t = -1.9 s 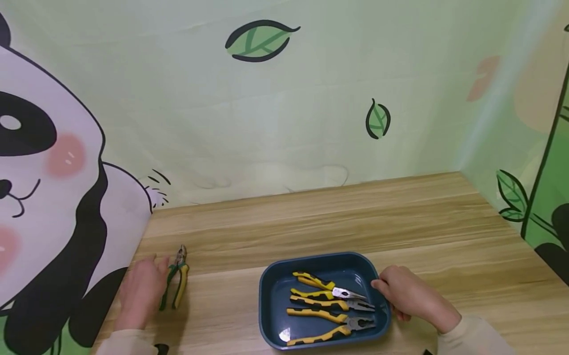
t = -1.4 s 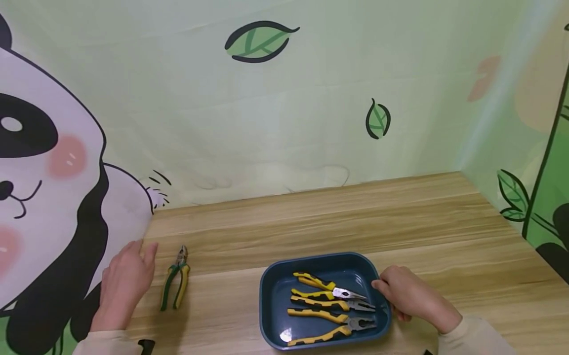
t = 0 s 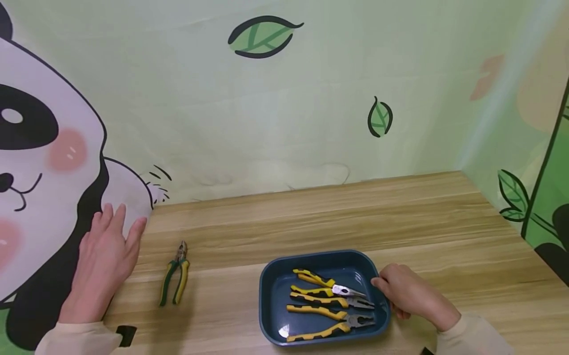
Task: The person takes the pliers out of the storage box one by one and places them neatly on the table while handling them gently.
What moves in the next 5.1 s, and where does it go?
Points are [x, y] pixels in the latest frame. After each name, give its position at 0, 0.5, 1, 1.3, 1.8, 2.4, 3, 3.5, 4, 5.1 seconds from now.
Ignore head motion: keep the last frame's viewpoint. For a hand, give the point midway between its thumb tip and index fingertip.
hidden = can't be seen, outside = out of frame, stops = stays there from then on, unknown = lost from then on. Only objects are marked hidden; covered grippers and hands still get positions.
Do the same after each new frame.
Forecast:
left hand: [140, 209] [153, 209] [178, 206] [190, 207] [223, 212] [248, 215] [274, 220] [292, 226] [309, 232] [326, 244]

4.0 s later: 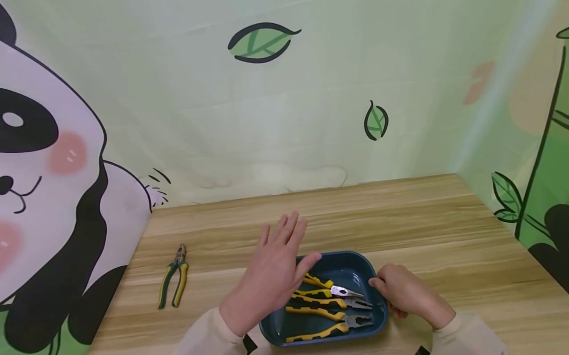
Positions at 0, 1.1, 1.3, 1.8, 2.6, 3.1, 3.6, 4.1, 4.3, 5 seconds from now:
left hand: [308, 233] [324, 245] [325, 247] [326, 254] [326, 271] [323, 280] [318, 281] [314, 280] stops

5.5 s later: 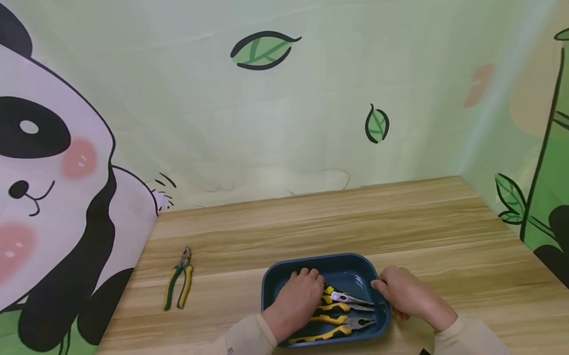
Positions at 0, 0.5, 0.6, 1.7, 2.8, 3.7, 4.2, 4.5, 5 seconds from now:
yellow and black needle-nose pliers: [328, 294] [328, 294] [328, 293] [327, 286] [324, 288] [324, 280] [327, 275] [325, 264] [322, 249]
left hand: [313, 282] [312, 282] [312, 282] [317, 280] [319, 288] [319, 281] [317, 275] [316, 268] [313, 255]

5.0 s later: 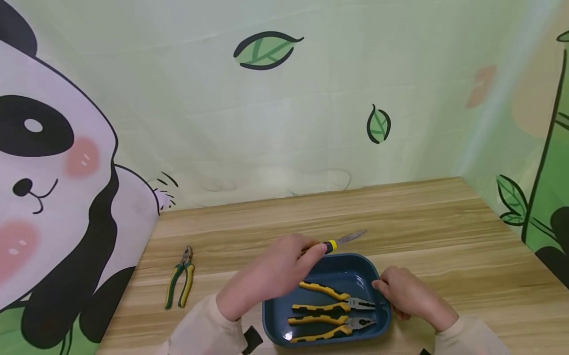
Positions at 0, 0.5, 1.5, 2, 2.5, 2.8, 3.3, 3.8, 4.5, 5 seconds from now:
yellow and black needle-nose pliers: [324, 248] [322, 240] [313, 218] [309, 218] [309, 226] [306, 228] [299, 228] [285, 228] [264, 229] [241, 227]
left hand: [314, 254] [314, 246] [311, 224] [308, 219] [305, 225] [303, 227] [296, 226] [282, 226] [263, 227] [243, 226]

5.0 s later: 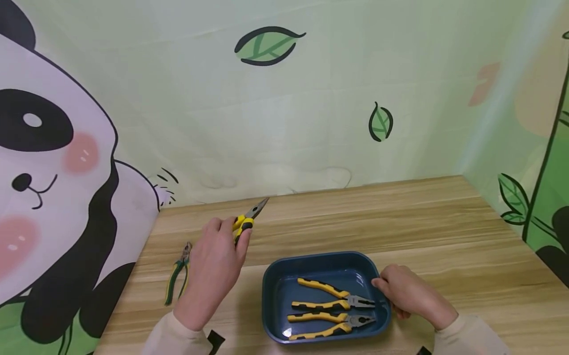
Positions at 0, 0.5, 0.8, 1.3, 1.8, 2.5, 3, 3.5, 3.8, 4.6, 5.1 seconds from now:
yellow and black needle-nose pliers: [242, 225] [223, 224] [213, 223] [199, 222] [185, 221] [178, 219] [175, 215] [176, 215] [181, 218] [192, 231] [197, 239]
left hand: [243, 223] [226, 222] [217, 221] [202, 221] [189, 221] [184, 220] [180, 213] [182, 213] [187, 218] [198, 231] [205, 242]

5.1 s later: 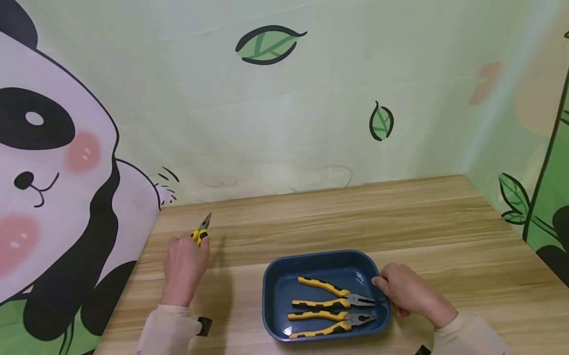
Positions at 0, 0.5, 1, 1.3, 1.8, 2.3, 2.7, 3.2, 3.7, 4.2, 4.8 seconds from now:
yellow and black needle-nose pliers: [198, 238] [203, 244] [205, 249] [206, 251] [207, 253] [208, 254] stops
left hand: [206, 241] [209, 246] [211, 252] [212, 251] [212, 254] [214, 255] [213, 255] [213, 256] [213, 256] [212, 257] [212, 263]

